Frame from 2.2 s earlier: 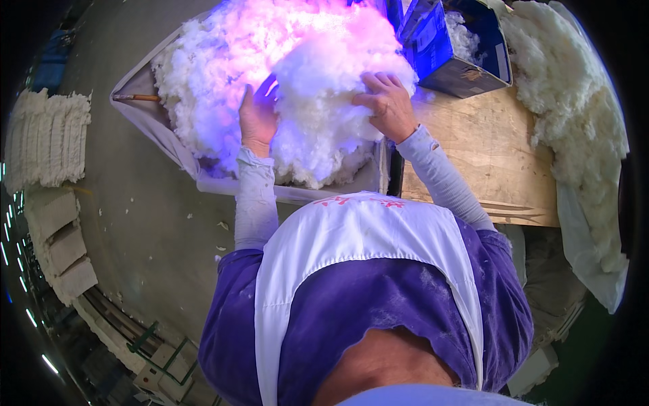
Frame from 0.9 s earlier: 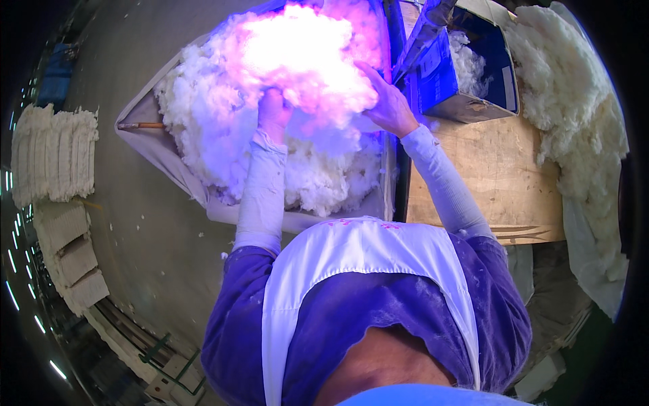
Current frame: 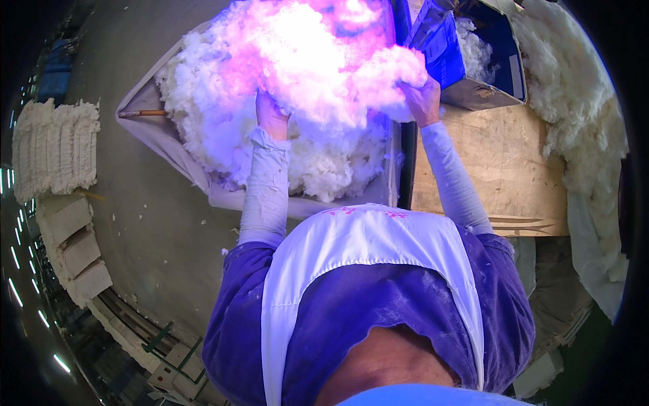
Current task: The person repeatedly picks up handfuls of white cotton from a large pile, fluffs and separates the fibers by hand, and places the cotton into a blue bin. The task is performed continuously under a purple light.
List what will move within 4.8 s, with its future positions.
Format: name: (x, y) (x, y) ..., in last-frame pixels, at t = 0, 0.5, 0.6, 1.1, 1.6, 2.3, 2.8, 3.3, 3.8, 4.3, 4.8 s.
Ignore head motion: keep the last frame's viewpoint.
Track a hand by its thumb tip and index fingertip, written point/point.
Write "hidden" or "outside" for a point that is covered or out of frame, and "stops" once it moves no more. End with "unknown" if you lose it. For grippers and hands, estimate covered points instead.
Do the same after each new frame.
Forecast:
large handful of white cotton: (319, 66) (334, 85) (344, 86) (319, 70) (323, 77) (339, 100) (332, 89) (331, 86) (328, 84) (328, 84) (323, 82)
left hand: (260, 76)/(274, 74) (306, 93)/(320, 85) (310, 93)/(321, 84) (298, 77)/(283, 67) (282, 85)/(282, 82) (317, 87)/(320, 82) (325, 87)/(310, 79) (332, 93)/(308, 75) (325, 88)/(300, 73) (326, 90)/(301, 74) (319, 89)/(294, 76)
right hand: (400, 79)/(401, 67) (365, 74)/(357, 64) (362, 80)/(356, 68) (354, 86)/(361, 79) (392, 67)/(399, 53) (347, 73)/(350, 67) (361, 96)/(366, 92) (355, 98)/(358, 97) (371, 87)/(372, 83) (363, 95)/(362, 90) (416, 70)/(418, 67)

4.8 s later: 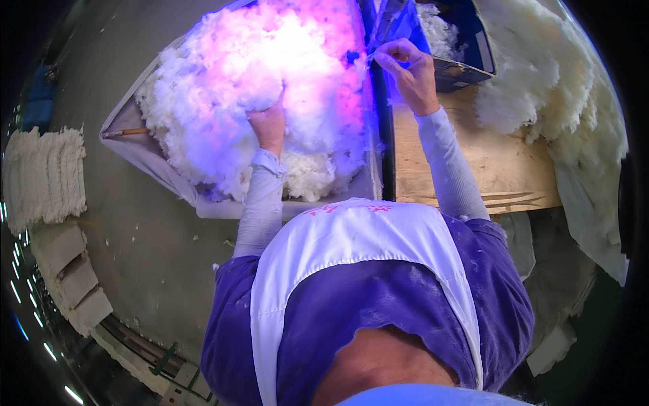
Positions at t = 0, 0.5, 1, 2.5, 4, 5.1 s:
large handful of white cotton: (292, 81) (286, 86) (291, 85) (315, 81) (321, 72) (323, 84)
left hand: (289, 88)/(264, 79) (275, 92)/(250, 85) (284, 91)/(267, 86) (264, 91)/(284, 85) (270, 99)/(272, 89) (275, 78)/(292, 79)
right hand: (379, 56)/(381, 54) (460, 25)/(457, 25) (424, 27)/(425, 14) (349, 52)/(342, 49) (375, 58)/(374, 50) (345, 80)/(344, 70)

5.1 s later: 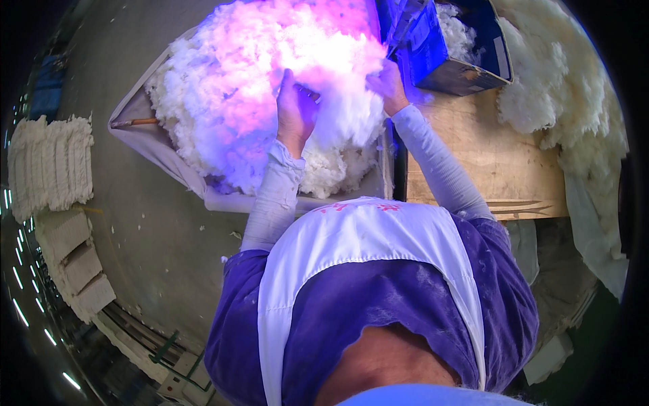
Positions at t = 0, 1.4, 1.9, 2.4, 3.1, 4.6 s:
large handful of white cotton: (338, 81) (346, 85) (348, 95) (351, 91) (346, 75) (346, 106)
left hand: (289, 73)/(306, 74) (300, 83)/(292, 77) (301, 78)/(309, 89) (278, 83)/(275, 87) (290, 82)/(301, 78) (361, 114)/(353, 92)
right hand: (360, 77)/(359, 67) (368, 75)/(371, 65) (372, 77)/(365, 73) (392, 66)/(383, 61) (376, 74)/(369, 61) (356, 82)/(346, 72)

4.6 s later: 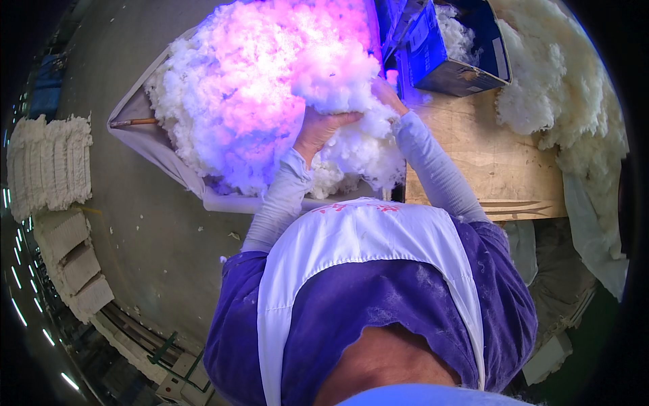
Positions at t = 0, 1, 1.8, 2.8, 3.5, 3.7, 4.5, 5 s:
large handful of white cotton: (345, 107) (323, 92) (318, 97) (315, 96) (323, 96) (322, 98) (328, 99) (311, 115)
left hand: (359, 115)/(352, 93) (327, 90)/(320, 80) (322, 97)/(311, 86) (310, 99)/(286, 85) (323, 95)/(301, 80) (329, 94)/(314, 84) (312, 88)/(318, 97) (277, 94)/(274, 96)
right hand: (355, 83)/(345, 74) (330, 116)/(339, 68) (338, 87)/(341, 79) (367, 71)/(369, 66) (361, 84)/(359, 82) (339, 93)/(338, 89) (349, 80)/(349, 77) (470, 38)/(468, 34)

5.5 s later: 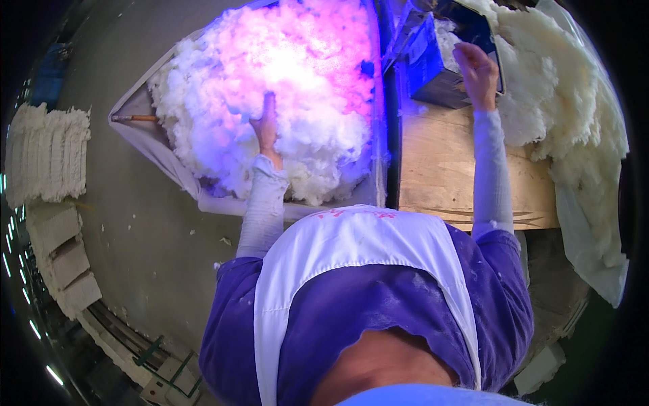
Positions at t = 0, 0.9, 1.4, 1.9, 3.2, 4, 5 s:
large handful of white cotton: (299, 117) (277, 125) hidden hidden hidden hidden hidden
fluffy white cotton clump: hidden hidden hidden hidden (523, 122) (497, 123) (487, 156)
left hand: (265, 97)/(267, 94) (232, 103)/(244, 99) (261, 127)/(269, 125) (276, 153)/(279, 149) (293, 149)/(297, 148) (302, 137)/(306, 134) (502, 136)/(492, 98)
right hand: (453, 55)/(453, 48) (380, 132)/(378, 123) (378, 136)/(376, 130) (378, 139)/(377, 135) (536, 113)/(562, 105) (520, 121)/(523, 111) (494, 180)/(505, 167)

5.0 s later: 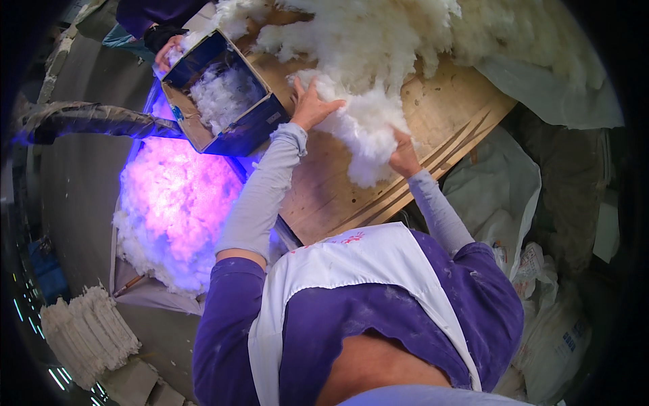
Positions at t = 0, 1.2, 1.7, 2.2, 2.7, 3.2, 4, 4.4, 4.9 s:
fluffy white cotton clump: (360, 127) (318, 153) (313, 155) (320, 153) (300, 173) (243, 189) (194, 194) (185, 182) (176, 186)
left hand: (345, 104)/(314, 81) (290, 156)/(290, 147) (285, 149)/(280, 142) (299, 169)/(296, 159) (284, 167)/(276, 157) (215, 205)/(205, 195) (162, 208)/(176, 199) (166, 207)/(165, 203) (161, 209)/(166, 211)
right hand: (377, 145)/(377, 123) (338, 83)/(328, 77) (340, 162)/(333, 149) (309, 213)/(301, 205) (317, 153)/(313, 134) (353, 107)/(361, 86) (190, 194)/(185, 175) (175, 157)/(177, 160) (170, 170)/(172, 171)

